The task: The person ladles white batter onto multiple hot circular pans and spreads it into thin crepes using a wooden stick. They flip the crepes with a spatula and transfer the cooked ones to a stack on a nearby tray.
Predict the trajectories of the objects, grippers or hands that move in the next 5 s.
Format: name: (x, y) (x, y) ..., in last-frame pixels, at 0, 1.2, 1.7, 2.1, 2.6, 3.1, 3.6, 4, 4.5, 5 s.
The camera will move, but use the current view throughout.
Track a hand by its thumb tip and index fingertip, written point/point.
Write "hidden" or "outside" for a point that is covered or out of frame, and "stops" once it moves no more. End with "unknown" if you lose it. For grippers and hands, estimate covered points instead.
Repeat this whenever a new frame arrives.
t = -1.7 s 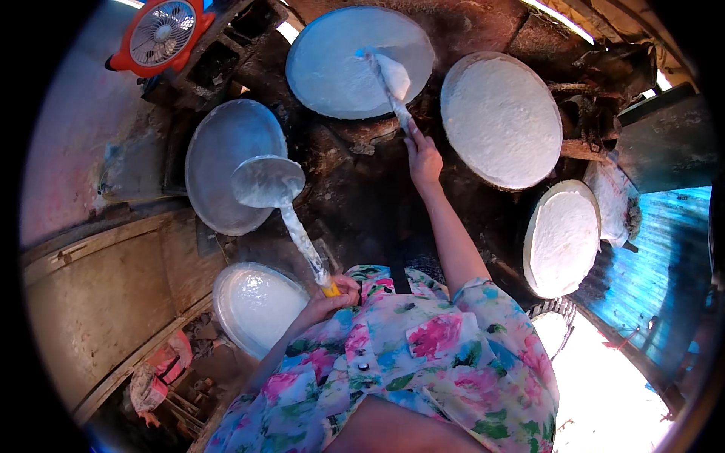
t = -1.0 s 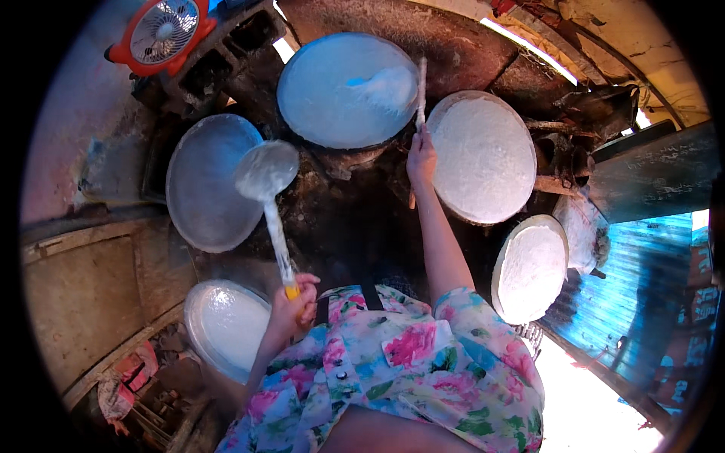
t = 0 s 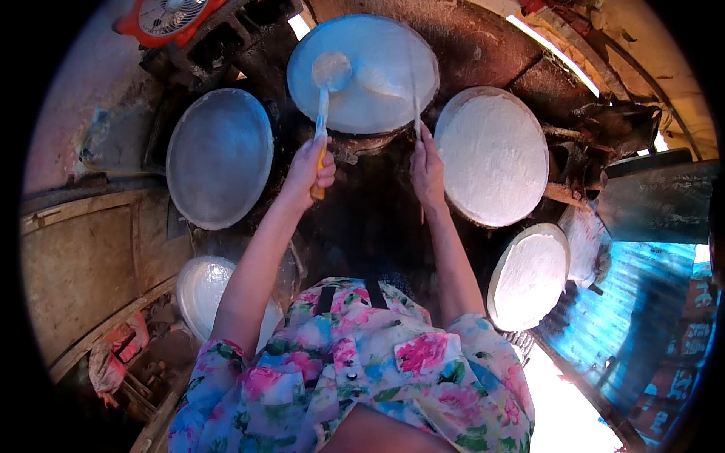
metal ladle with yellow handle: (323, 117) (252, 162) (223, 323) (253, 330) (264, 323) (246, 364) (217, 379) (235, 361) (198, 205) (216, 143)
flat wooden spreading stick: (418, 127) (382, 114) (376, 144) (264, 278) (275, 293) (255, 323) (182, 322) (238, 291) (285, 160) (266, 152)
left hand: (323, 137)/(332, 142) (249, 215)/(269, 197) (239, 346)/(249, 335) (274, 346)/(274, 343) (271, 330)/(278, 326) (263, 382)/(261, 372) (243, 399)/(245, 389) (255, 383)/(256, 372) (213, 254)/(212, 249) (223, 185)/(225, 185)
right hand: (417, 148)/(418, 131) (392, 140)/(395, 125) (398, 167)/(397, 151) (282, 286)/(284, 275) (283, 297)/(285, 292) (280, 323)/(275, 316) (228, 339)/(210, 323) (268, 309)/(259, 293) (294, 168)/(291, 157) (281, 167)/(278, 159)

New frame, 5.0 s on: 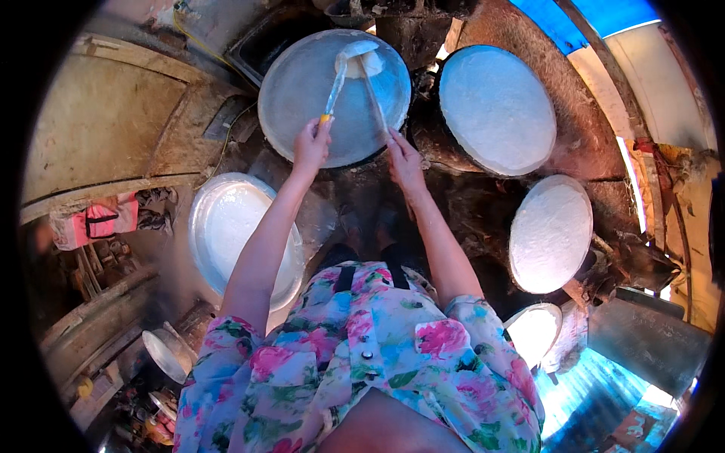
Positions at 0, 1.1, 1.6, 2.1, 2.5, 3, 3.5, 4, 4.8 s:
metal ladle with yellow handle: (339, 83) (309, 82) (284, 101) (270, 139) (290, 135) (286, 124) (303, 160) (297, 167) (303, 179)
flat wooden spreading stick: (383, 122) (381, 91) (345, 99) (377, 105) (337, 101) (347, 77) (357, 88) (341, 93) (367, 111)
left hand: (324, 126)/(322, 126) (300, 127)/(292, 124) (285, 146)/(275, 139) (276, 187)/(269, 184) (287, 187)/(279, 182) (289, 176)/(279, 170) (305, 212)/(295, 207) (302, 219)/(291, 214) (296, 240)/(290, 233)
right hand: (392, 145)/(388, 135) (378, 109)/(382, 97) (360, 113)/(363, 100) (379, 123)/(381, 112) (362, 112)/(361, 101) (368, 90)/(359, 78) (384, 83)/(369, 74) (386, 87)/(370, 81) (374, 130)/(364, 115)

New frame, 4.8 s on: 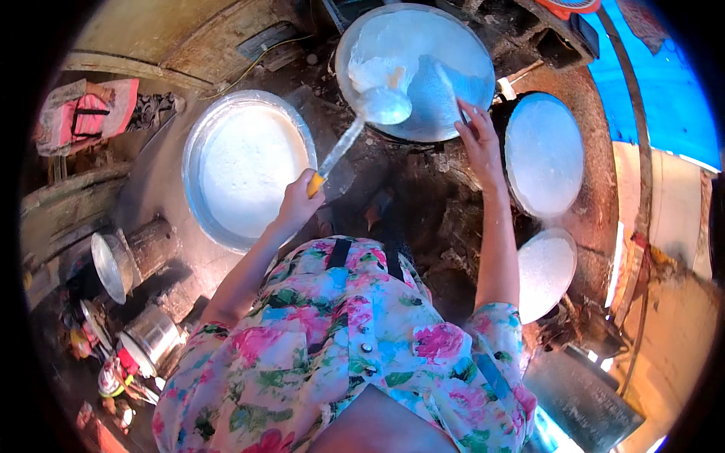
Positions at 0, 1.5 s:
metal ladle with yellow handle: (352, 134) (227, 217)
flat wooden spreading stick: (457, 104) (391, 136)
left hand: (318, 192)/(313, 182) (268, 279)/(278, 280)
right hand: (454, 124)/(453, 106) (397, 148)/(402, 134)

